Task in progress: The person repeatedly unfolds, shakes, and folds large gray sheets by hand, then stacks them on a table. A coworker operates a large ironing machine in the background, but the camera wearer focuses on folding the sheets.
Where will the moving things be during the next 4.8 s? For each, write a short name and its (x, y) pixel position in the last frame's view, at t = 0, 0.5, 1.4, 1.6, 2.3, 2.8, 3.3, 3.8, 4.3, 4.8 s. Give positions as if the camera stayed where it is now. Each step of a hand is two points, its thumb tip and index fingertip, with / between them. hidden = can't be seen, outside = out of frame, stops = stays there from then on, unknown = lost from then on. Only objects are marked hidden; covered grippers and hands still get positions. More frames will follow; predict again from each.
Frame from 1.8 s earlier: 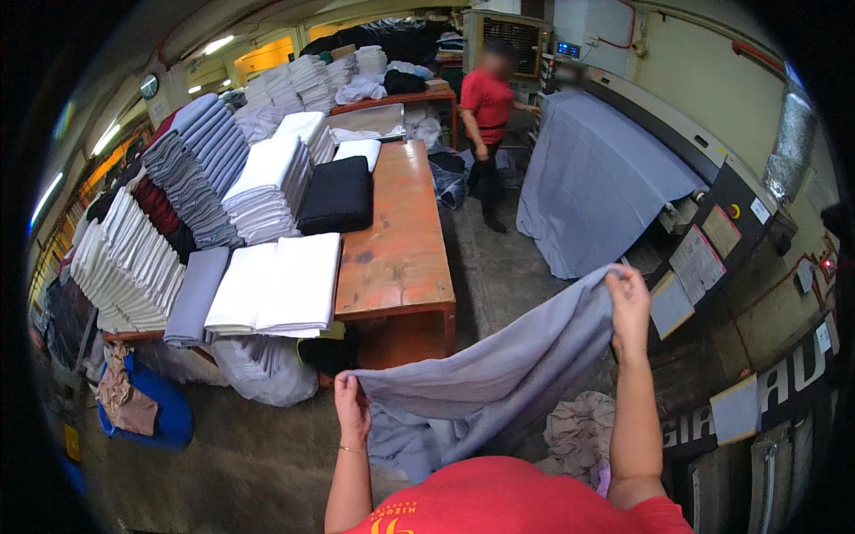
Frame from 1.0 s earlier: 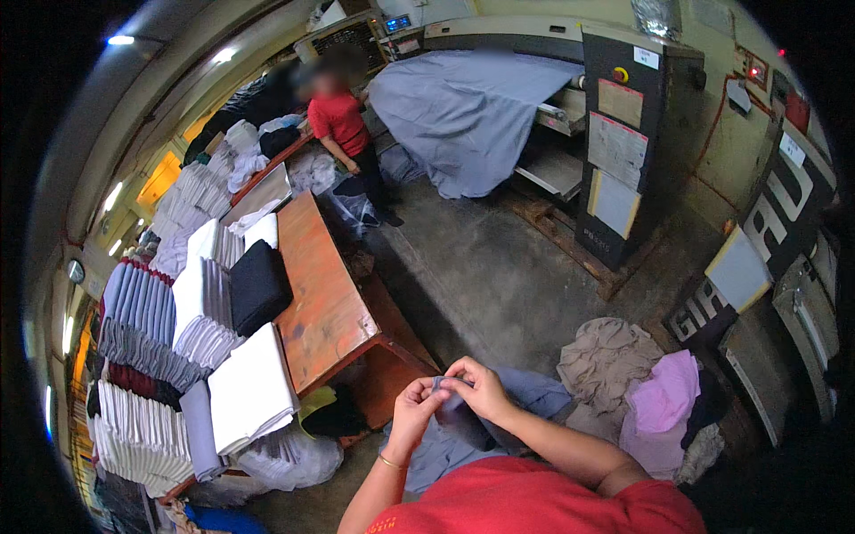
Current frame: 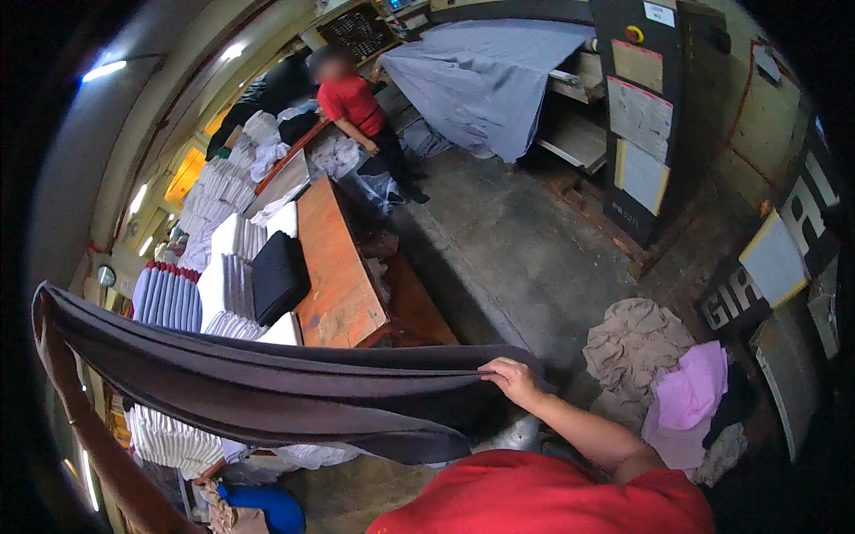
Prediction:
large gray sheet: (287, 390) (291, 476) (231, 464) (232, 478) (266, 425) (268, 393) (359, 389) (315, 432) (271, 435) (298, 468)
left hand: (43, 300)/(45, 286) (149, 478)/(146, 475) (291, 489)/(269, 490) (264, 473)/(234, 474) (337, 502)/(323, 491) (354, 497)/(345, 484) (386, 508)/(385, 501) (222, 461)/(215, 450) (184, 479)/(177, 473) (220, 426)/(217, 421)
right hand: (487, 380)/(485, 370) (397, 397)/(397, 400) (161, 418)/(162, 419) (173, 446)/(173, 446) (150, 326)/(153, 327) (151, 209)/(153, 202) (310, 117)/(313, 107) (497, 212)/(488, 208) (424, 218)/(414, 215) (237, 376)/(230, 375)

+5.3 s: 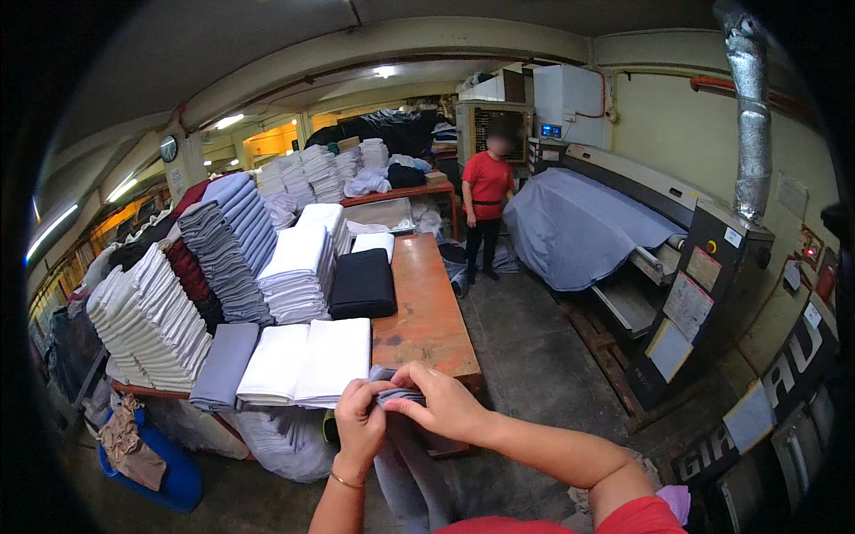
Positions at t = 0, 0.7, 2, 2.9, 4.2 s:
large gray sheet: (407, 461) (329, 413) (348, 271) (434, 290) (539, 242)
left hand: (378, 399)/(387, 386) (181, 367)/(177, 354) (139, 116)/(145, 116) (316, 165)/(316, 158) (426, 402)/(429, 390)
right hand: (391, 405)/(401, 384) (447, 370)/(447, 370) (489, 40)/(507, 25) (525, 146)/(518, 140) unknown

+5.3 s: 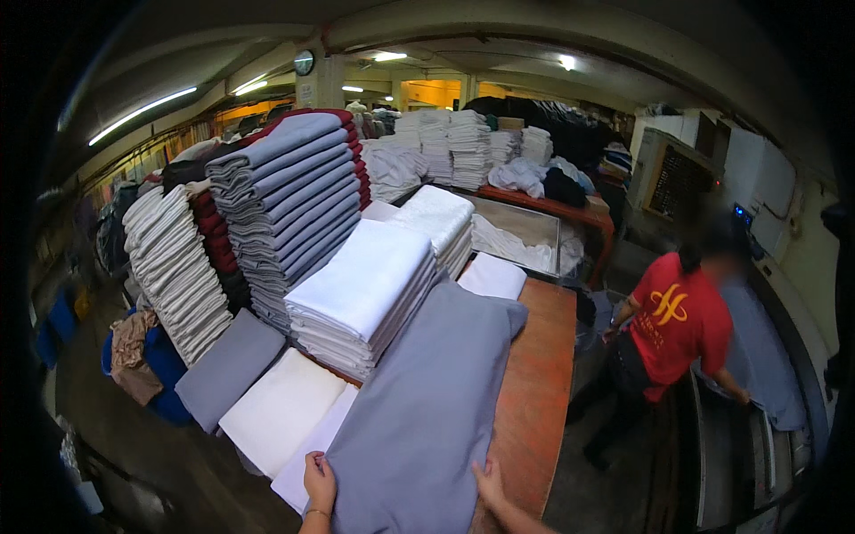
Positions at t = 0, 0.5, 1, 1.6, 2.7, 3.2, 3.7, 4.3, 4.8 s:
large gray sheet: (425, 407) (438, 432) outside (585, 193) (449, 482) (456, 470) (450, 452) (509, 507) outside
left hand: (324, 460)/(319, 455) (326, 424)/(329, 429) (68, 156)/(145, 138) outside/(312, 1) (322, 530)/(320, 517) (405, 450)/(386, 432) (392, 422)/(387, 414) (412, 384)/(421, 382) (359, 414)/(371, 408)
right hand: (473, 462)/(484, 454) (499, 487)/(502, 472) unknown

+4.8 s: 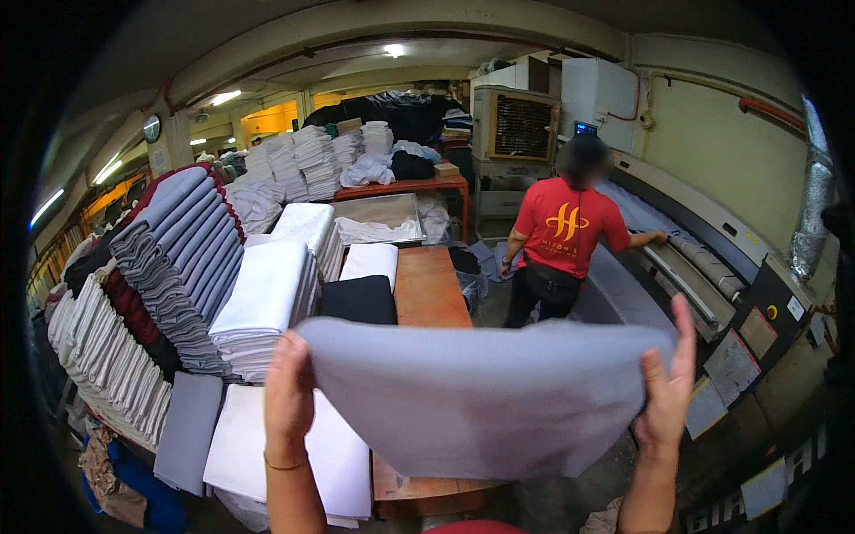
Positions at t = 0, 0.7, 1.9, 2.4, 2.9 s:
large gray sheet: (481, 394) (447, 276) (452, 450) (454, 455) (454, 441)
left hand: (300, 342)/(307, 337) (300, 224)/(279, 201) (390, 524)/(388, 518) (370, 495)/(368, 489) (400, 460)/(364, 432)
right hand: (650, 345)/(683, 299) (605, 239)/(615, 212) (541, 493)/(538, 488) (561, 446)/(553, 441) (521, 448)/(518, 443)

